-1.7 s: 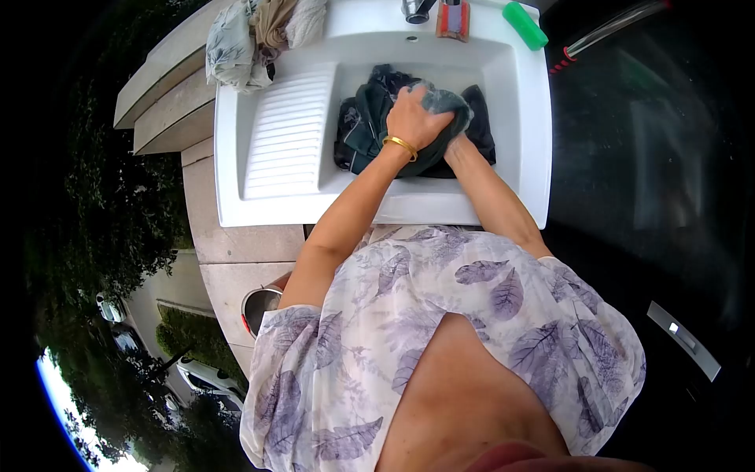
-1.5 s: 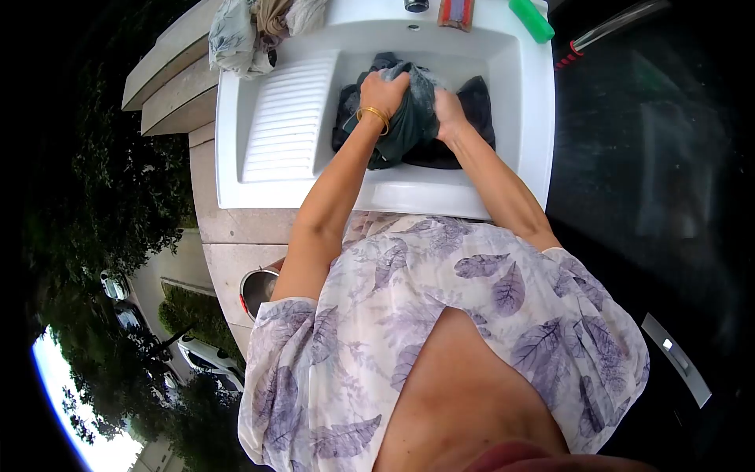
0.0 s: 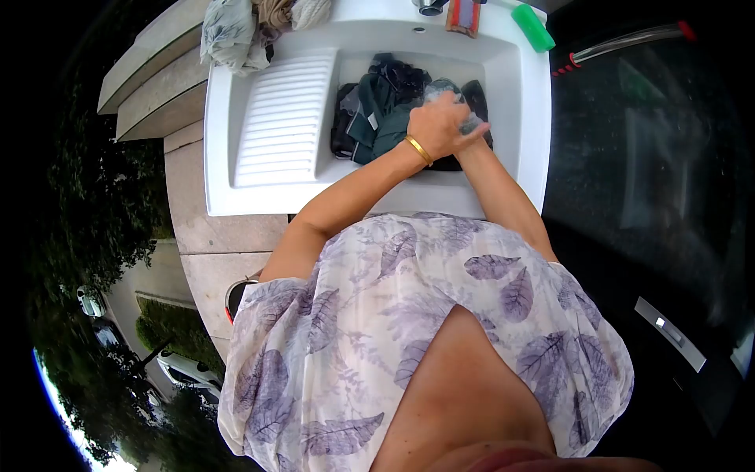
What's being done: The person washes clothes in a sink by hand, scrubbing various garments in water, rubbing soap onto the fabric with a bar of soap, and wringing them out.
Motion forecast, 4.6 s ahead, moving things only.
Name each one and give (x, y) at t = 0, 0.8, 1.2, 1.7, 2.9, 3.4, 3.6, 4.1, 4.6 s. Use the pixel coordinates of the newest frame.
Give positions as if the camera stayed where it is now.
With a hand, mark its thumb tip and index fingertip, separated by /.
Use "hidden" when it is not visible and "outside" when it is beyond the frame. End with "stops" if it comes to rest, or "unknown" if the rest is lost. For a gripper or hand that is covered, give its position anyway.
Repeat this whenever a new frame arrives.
dark green garment: (395, 120) (403, 134) (451, 145) (438, 97) (414, 76) (424, 110) (427, 105) (422, 100) (430, 112)
left hand: (475, 118)/(460, 106) (472, 94)/(458, 93) (450, 110)/(442, 125) (389, 88)/(394, 72) (376, 65)/(366, 48) (415, 122)/(413, 106) (420, 98)/(412, 87) (390, 107)/(379, 84) (427, 116)/(424, 98)
right hand: (450, 87)/(428, 84) (457, 135)/(464, 98) (508, 138)/(494, 122) (508, 114)/(504, 94) (456, 84)/(467, 65) (440, 130)/(437, 115) (443, 122)/(446, 107) (469, 115)/(469, 99) (452, 117)/(446, 101)

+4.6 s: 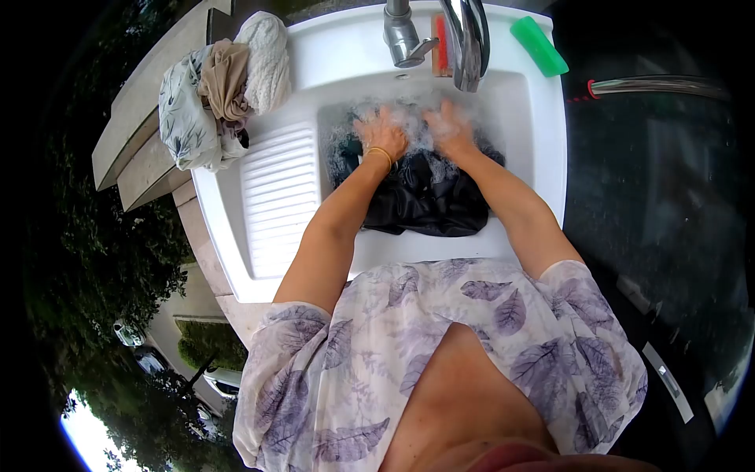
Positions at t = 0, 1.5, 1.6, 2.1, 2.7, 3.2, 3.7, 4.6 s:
dark green garment: (410, 127) (396, 131) (395, 129) (396, 117) (378, 114) (382, 104) (356, 99) (331, 131)
left hand: (408, 133)/(401, 113) (361, 138)/(349, 120) (382, 155)/(374, 132) (390, 139)/(383, 115) (382, 128)/(346, 86) (336, 121)/(330, 111) (343, 100)/(336, 73) (319, 144)/(324, 97)
right hand: (434, 128)/(424, 112) (446, 142)/(446, 112) (433, 151)/(425, 118) (428, 141)/(419, 113) (385, 114)/(368, 94) (432, 91)/(413, 73) (425, 130)/(418, 125) (401, 110)/(378, 137)

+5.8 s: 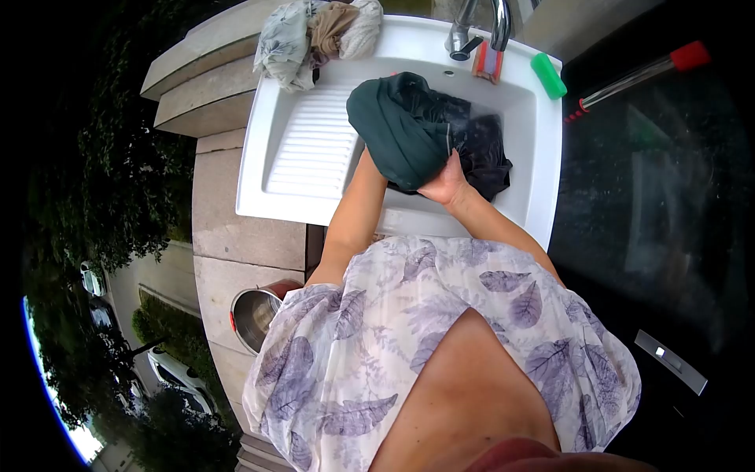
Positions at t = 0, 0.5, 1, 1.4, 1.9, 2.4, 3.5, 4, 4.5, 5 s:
dark green garment: (399, 127) (415, 125) (422, 146) (434, 134) (449, 110) (446, 126) (416, 151) (433, 96) (413, 26) (427, 43)
left hand: (413, 104)/(416, 99) (414, 84)/(414, 87) (421, 104)/(414, 83) (394, 66)/(424, 71) (349, 82)/(407, 59) (419, 80)/(407, 74) (414, 105)/(412, 108) (425, 91)/(437, 91) (417, 22)/(388, 7) (426, 26)/(414, 4)
right hand: (441, 126)/(404, 128) (413, 154)/(431, 119) (426, 131)/(425, 122) (446, 126)/(422, 126) (461, 106)/(450, 107) (476, 108)/(439, 105) (412, 168)/(431, 121) (432, 129)/(456, 80) (467, 151)/(469, 143) (478, 183)/(480, 170)

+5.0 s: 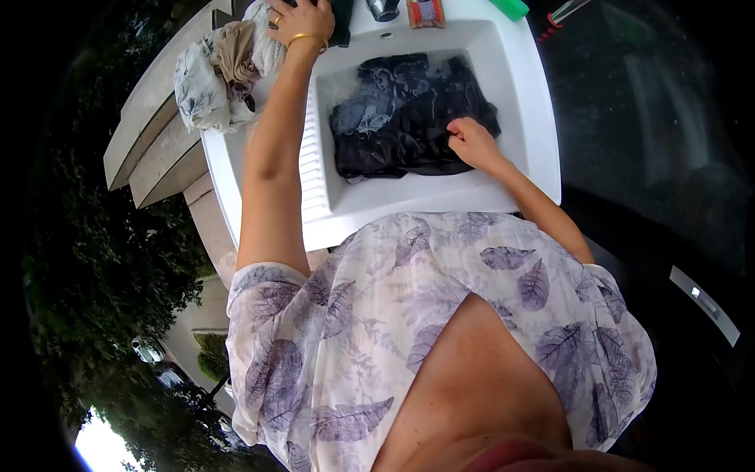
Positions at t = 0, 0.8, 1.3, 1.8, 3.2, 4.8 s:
dark green garment: (330, 18) (318, 37) stops
small dark navy garment: (393, 80) (404, 89) (419, 102) (403, 95) (398, 112) (404, 107)
left hand: (319, 2)/outside (419, 130)/(407, 107) (418, 106)/(402, 96) (385, 87)/(385, 85) (361, 116)/(356, 97) (358, 94)/(403, 85)
right hand: (453, 140)/(450, 125) (435, 140)/(432, 112) (422, 167)/(431, 148) (435, 111)/(438, 92) (433, 94)/(429, 81) (407, 105)/(396, 95)

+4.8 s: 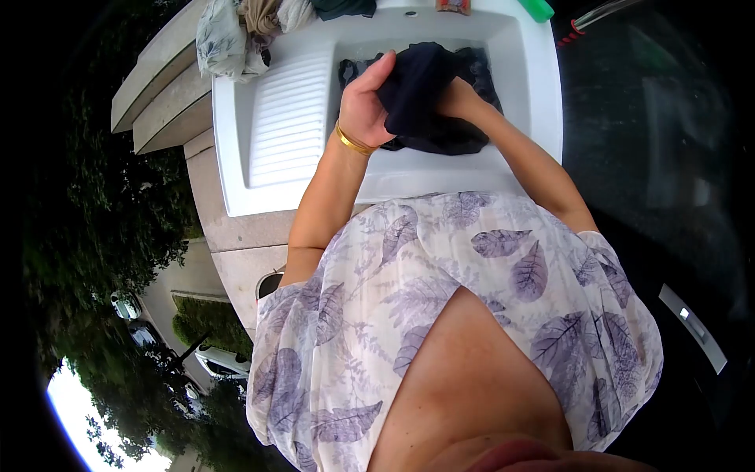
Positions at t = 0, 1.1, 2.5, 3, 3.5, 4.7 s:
small dark navy garment: (418, 85) (418, 112) (411, 72) (418, 69) (420, 107) (417, 127)
black patterned garment: (446, 133) (446, 133) (446, 133) (446, 133) (430, 146) (427, 153)
left hand: (376, 55)/(423, 54) (360, 98)/(371, 105) (338, 78)/(334, 68) (383, 59)/(375, 52) (400, 114)/(394, 97) (399, 128)/(396, 127)
right hand: (421, 85)/(411, 74) (484, 100)/(481, 93) (488, 50)/(491, 55) (456, 70)/(453, 50) (440, 115)/(441, 92) (435, 127)/(441, 120)

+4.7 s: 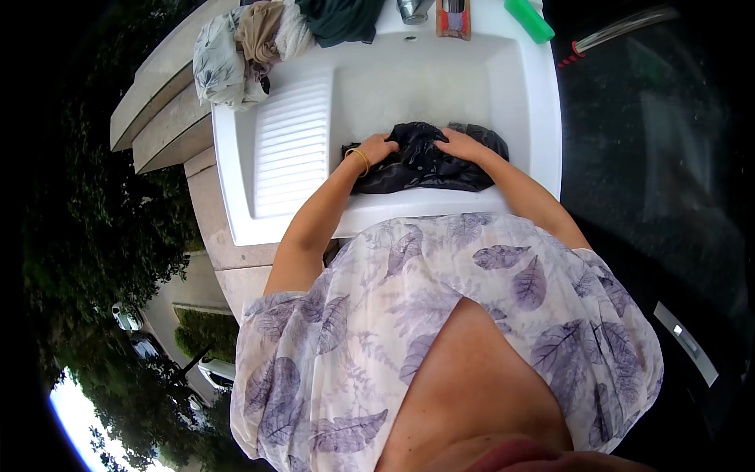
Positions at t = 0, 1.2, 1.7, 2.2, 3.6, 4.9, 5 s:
small dark navy garment: (416, 144) (409, 97) (457, 108) (414, 103) (418, 108) (447, 88) (472, 103)
left hand: (398, 146)/(396, 144) (395, 103)/(385, 90) (467, 103)/(449, 106) (403, 93)/(368, 84) (391, 104)/(371, 84) (461, 104)/(446, 99) (490, 124)/(474, 114)
right hand: (433, 144)/(439, 136) (462, 93)/(446, 96) (449, 102)/(432, 96) (480, 85)/(465, 96) (458, 97)/(457, 93) (470, 79)/(448, 85) (475, 80)/(455, 83)

